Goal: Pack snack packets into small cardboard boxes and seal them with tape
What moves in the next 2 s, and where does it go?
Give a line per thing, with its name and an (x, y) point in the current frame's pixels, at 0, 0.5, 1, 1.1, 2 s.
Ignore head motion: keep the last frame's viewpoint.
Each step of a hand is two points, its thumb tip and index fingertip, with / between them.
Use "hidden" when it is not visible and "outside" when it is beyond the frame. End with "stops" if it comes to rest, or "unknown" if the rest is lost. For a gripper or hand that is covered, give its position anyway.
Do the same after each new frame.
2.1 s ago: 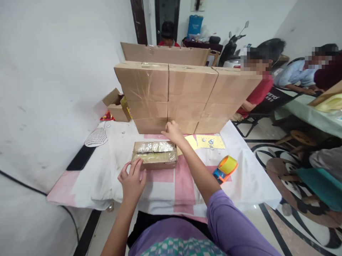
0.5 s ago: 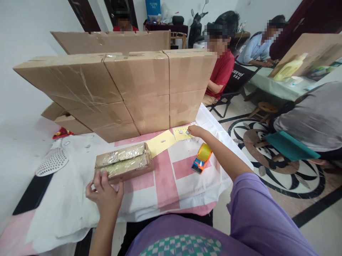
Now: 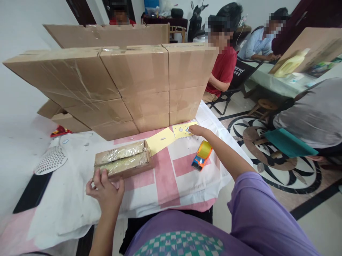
small white sticker: (189, 129) (154, 155) (151, 156) stops
right hand: (187, 130)/(189, 132) (153, 152)/(156, 158) (151, 153)/(154, 158) (151, 152)/(154, 158) (152, 158)/(149, 157)

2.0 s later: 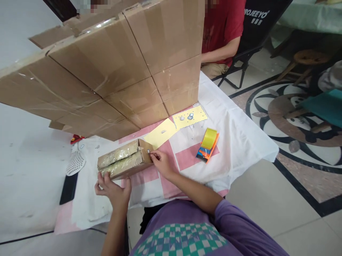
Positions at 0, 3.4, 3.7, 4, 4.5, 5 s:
small taped cardboard box: (125, 160) hidden (126, 164) (125, 165) (121, 170) (121, 174)
right hand: (151, 155)/(149, 154) (145, 153)/(148, 154) (150, 153)/(148, 151) (165, 144)/(164, 144) (141, 182)/(139, 147) (140, 186)/(133, 160)

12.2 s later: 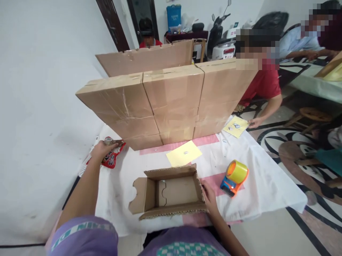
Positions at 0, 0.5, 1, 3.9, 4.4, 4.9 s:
small cardboard box with flaps: (171, 193) (169, 191) (170, 186) (176, 191) (177, 194) (178, 196)
red snack packet: (112, 152) (149, 170) (201, 194) hidden hidden hidden
orange and blue tape dispenser with yellow roll: (235, 178) (235, 178) (235, 178) (235, 178) (234, 180) (228, 182)
right hand: (200, 186)/(196, 186) (200, 187)/(197, 188) (203, 188)/(199, 189) (199, 193)/(197, 173) (258, 187)/(261, 180) (240, 188)/(235, 185)

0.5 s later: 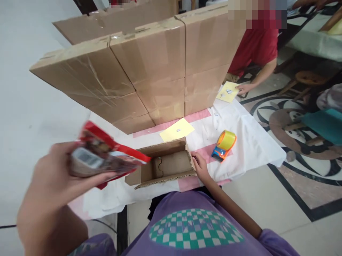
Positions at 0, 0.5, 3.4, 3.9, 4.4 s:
small cardboard box with flaps: (165, 164) (165, 159) (169, 163) (170, 164) (171, 166)
red snack packet: (138, 145) (188, 160) hidden hidden hidden
orange and blue tape dispenser with yellow roll: (224, 145) (224, 145) (224, 145) (225, 149) (220, 151)
right hand: (193, 157)/(190, 159) (195, 157)/(192, 159) (191, 161)/(187, 145) (244, 149)/(248, 143) (229, 152)/(224, 152)

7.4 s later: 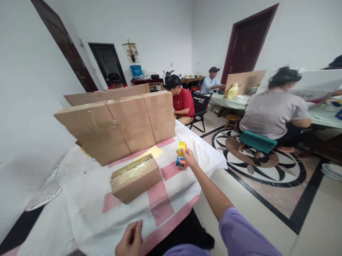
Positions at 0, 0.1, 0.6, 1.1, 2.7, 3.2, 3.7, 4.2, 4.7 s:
strip of clear tape: hidden hidden (133, 188) (138, 168) hidden hidden (152, 162) (145, 163) (141, 163)
right hand: (181, 148)/(180, 151) (179, 151)/(177, 154) (184, 151)/(184, 152) (185, 150)/(186, 152) (149, 170)/(149, 171) (147, 173)/(146, 175) (152, 161)/(153, 163) (148, 158)/(147, 158) (142, 156)/(141, 156)

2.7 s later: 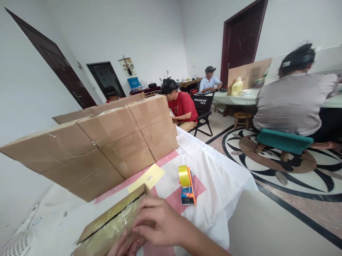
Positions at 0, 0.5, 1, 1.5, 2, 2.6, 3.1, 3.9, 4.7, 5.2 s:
small cardboard box with flaps: (113, 226) (113, 226) (118, 229) (123, 231) (121, 231) (121, 229) (121, 227) (121, 231) (121, 229) outside
strip of clear tape: hidden hidden (125, 237) (125, 217) (122, 214) (123, 211) (123, 212) (121, 215) stops
right hand: (131, 233)/(134, 233) (129, 239)/(127, 243) (132, 222)/(135, 225) (123, 217)/(124, 214) (123, 201)/(122, 200) (132, 200)/(128, 205) (130, 204)/(131, 200) (133, 198)/(139, 189) (142, 190)/(141, 192) (146, 216)/(145, 213)

